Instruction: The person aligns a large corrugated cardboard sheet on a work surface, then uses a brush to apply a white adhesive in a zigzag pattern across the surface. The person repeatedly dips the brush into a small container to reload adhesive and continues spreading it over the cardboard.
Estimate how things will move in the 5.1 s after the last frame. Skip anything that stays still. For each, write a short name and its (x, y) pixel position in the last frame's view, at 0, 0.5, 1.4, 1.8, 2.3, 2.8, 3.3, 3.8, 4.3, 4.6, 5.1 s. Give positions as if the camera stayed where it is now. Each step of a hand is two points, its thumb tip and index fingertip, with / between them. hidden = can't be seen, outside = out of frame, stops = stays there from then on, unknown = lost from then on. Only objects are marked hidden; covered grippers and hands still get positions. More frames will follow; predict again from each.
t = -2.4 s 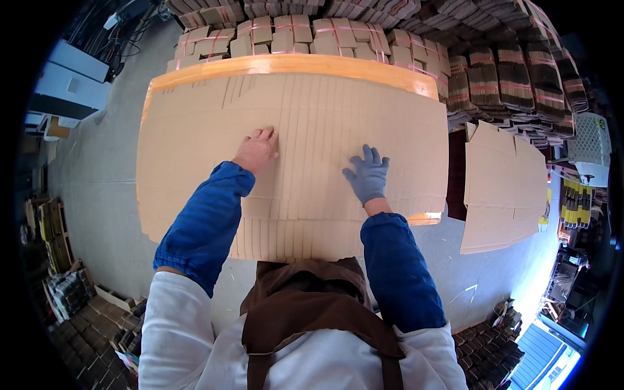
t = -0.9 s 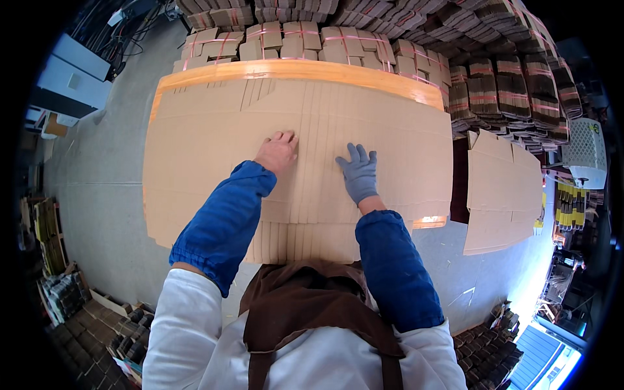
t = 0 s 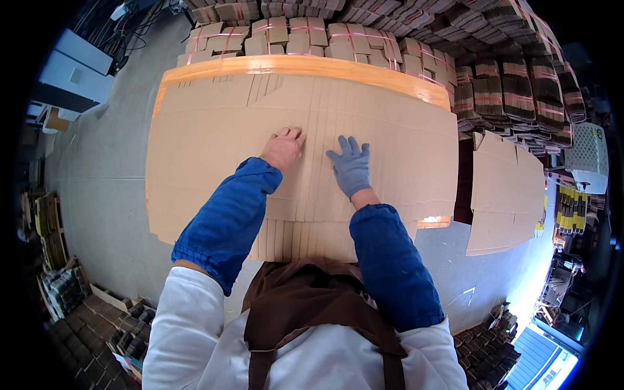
fanned stack of brown cardboard sheets: (304, 162) (301, 161) (315, 162) (325, 164) (325, 163) (324, 163) (326, 163) (325, 162) (323, 164) stops
left hand: (298, 154)/(303, 136) (289, 149)/(301, 135) (288, 141)/(296, 133) (316, 111)/(321, 111) (317, 109)/(320, 109) (316, 107)/(317, 108) (318, 108)/(319, 108) (318, 107)/(319, 109) (318, 108)/(321, 109) (319, 108)/(320, 110) (312, 110)/(315, 109)
right hand: (334, 165)/(332, 152) (320, 163)/(322, 147) (325, 214)/(326, 211) (313, 219)/(313, 218) (310, 216)/(311, 216) (308, 214)/(309, 215) (308, 214)/(310, 216) (308, 213)/(311, 215) (309, 213)/(313, 214) (311, 213)/(314, 215) (306, 213)/(308, 216)

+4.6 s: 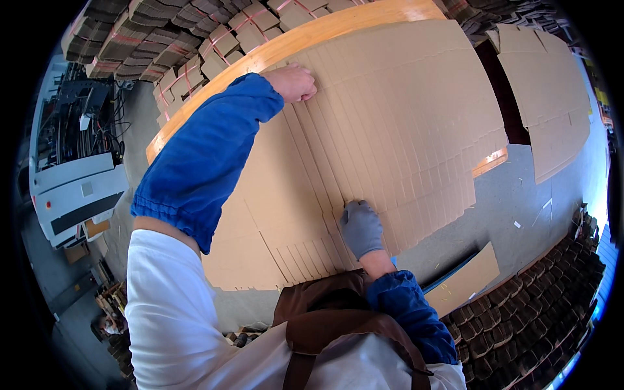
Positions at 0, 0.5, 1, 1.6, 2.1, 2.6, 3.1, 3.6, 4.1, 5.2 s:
fanned stack of brown cardboard sheets: (333, 154) (328, 158) (328, 156) (328, 155) (329, 155) (344, 142) stops
left hand: (296, 97)/(297, 98) (288, 104)/(289, 102) (287, 105)/(287, 103) (286, 102)/(286, 101) (289, 102)/(289, 101) (296, 184)/(297, 147) (279, 162)/(275, 129) (357, 255)/(355, 252) (405, 248)/(400, 248) (501, 273)/(495, 274)
right hand: (345, 214)/(350, 213) (339, 218)/(343, 218) (332, 219)/(336, 218) (333, 218)/(337, 218) (336, 216)/(341, 217) (332, 211)/(335, 209) (399, 239)/(400, 235) (401, 339)/(399, 339) (422, 323)/(417, 323) (491, 301)/(487, 298)

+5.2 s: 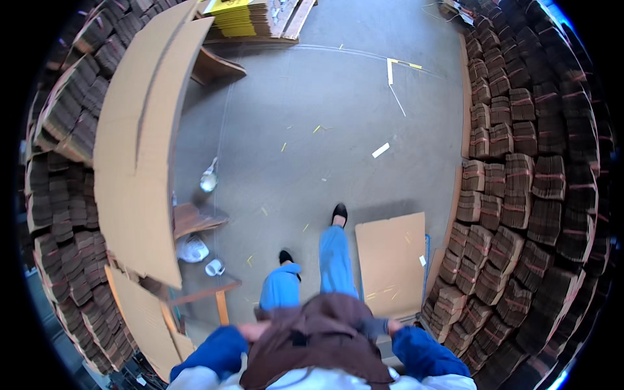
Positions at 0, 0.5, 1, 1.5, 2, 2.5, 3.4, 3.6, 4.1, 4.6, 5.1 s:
white paper strip: (380, 150) (380, 150) (378, 143) (261, 221) (220, 239) (221, 239) (222, 240) (222, 240) (222, 240) (222, 240) hidden
green glue bowl: (208, 181) (208, 181) (208, 181) (208, 181) (208, 181) (208, 181) (222, 183) (235, 186) (260, 204) (277, 190) (236, 61)
wooden-handled glue brush: (212, 168) (212, 168) (212, 168) (212, 168) (212, 168) (212, 168) (229, 170) (243, 174) (305, 185) (404, 191) (338, 23)
left hand: (279, 338)/(284, 337) (316, 248)/(315, 248) (303, 226)/(306, 226) (268, 230)/(269, 230) (229, 246)/(230, 246) (212, 189)/(214, 187) (226, 193)/(220, 189) (237, 197)/(230, 192) (260, 217)/(255, 209) (267, 211)/(266, 193) (224, 84)/(223, 73)
right hand: (354, 329)/(350, 326) (375, 165)/(378, 172) (382, 151)/(384, 152) (278, 226)/(279, 222) (303, 212)/(303, 210) (291, 200)/(292, 197) (228, 164)/(223, 163) (237, 171)/(231, 172) (304, 193)/(304, 191) (407, 202)/(408, 203) (362, 29)/(359, 33)

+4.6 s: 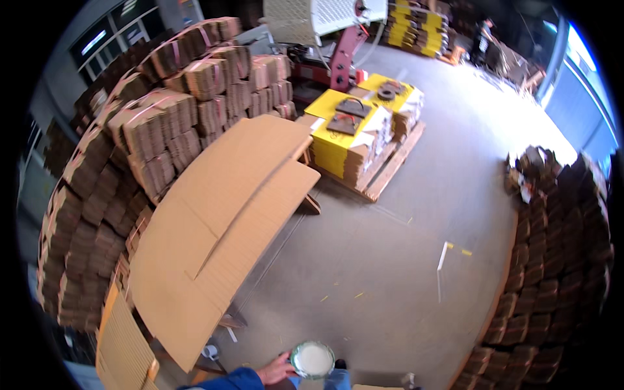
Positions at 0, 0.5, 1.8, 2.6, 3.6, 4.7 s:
green glue bowl: (313, 360) (332, 262) (372, 138) (385, 151) (346, 202) (347, 201)
wooden-handled glue brush: (409, 383) (427, 266) (371, 127) (387, 133) (352, 199) (352, 205)
left hand: (297, 368)/(301, 352) (316, 281)/(317, 258) (371, 165)/(357, 159) (385, 175)/(371, 170) (343, 213)/(339, 213) (340, 224)/(344, 228)
right hand: outside (442, 279)/(438, 280) (379, 144)/(376, 141) (392, 144)/(390, 144) (355, 203)/(353, 203) (355, 213)/(353, 210)

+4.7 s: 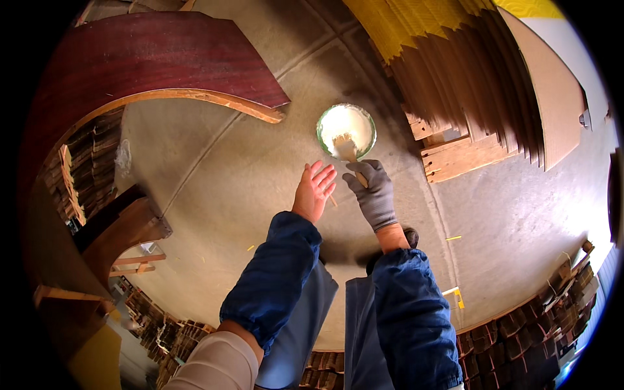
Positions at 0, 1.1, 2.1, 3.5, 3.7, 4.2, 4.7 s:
left hand: (307, 164)/(323, 162) (290, 137)/(315, 130) unknown
right hand: (350, 177)/(351, 164) (388, 165)/(373, 165) unknown

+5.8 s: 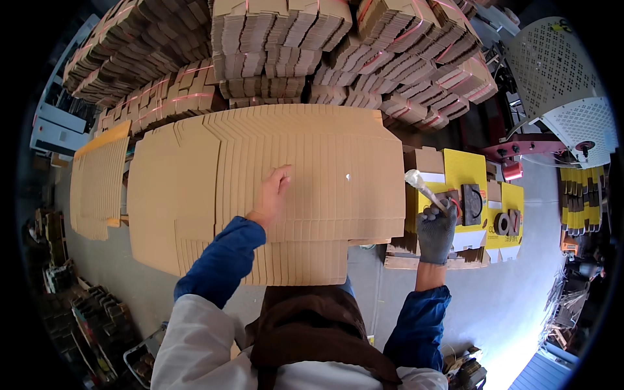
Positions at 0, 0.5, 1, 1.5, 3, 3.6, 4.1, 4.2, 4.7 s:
wooden-handled glue brush: (424, 189) (382, 163) (390, 154) (399, 152) (372, 213) (405, 216) (407, 184) (399, 178) (394, 156)
right hand: (452, 206)/(443, 201) (398, 161)/(394, 159) (393, 150)/(392, 151) (401, 145)/(401, 148) (372, 230)/(371, 219) (399, 226)/(403, 218) (401, 190)/(405, 185) (395, 187)/(398, 180) (395, 162)/(398, 156)

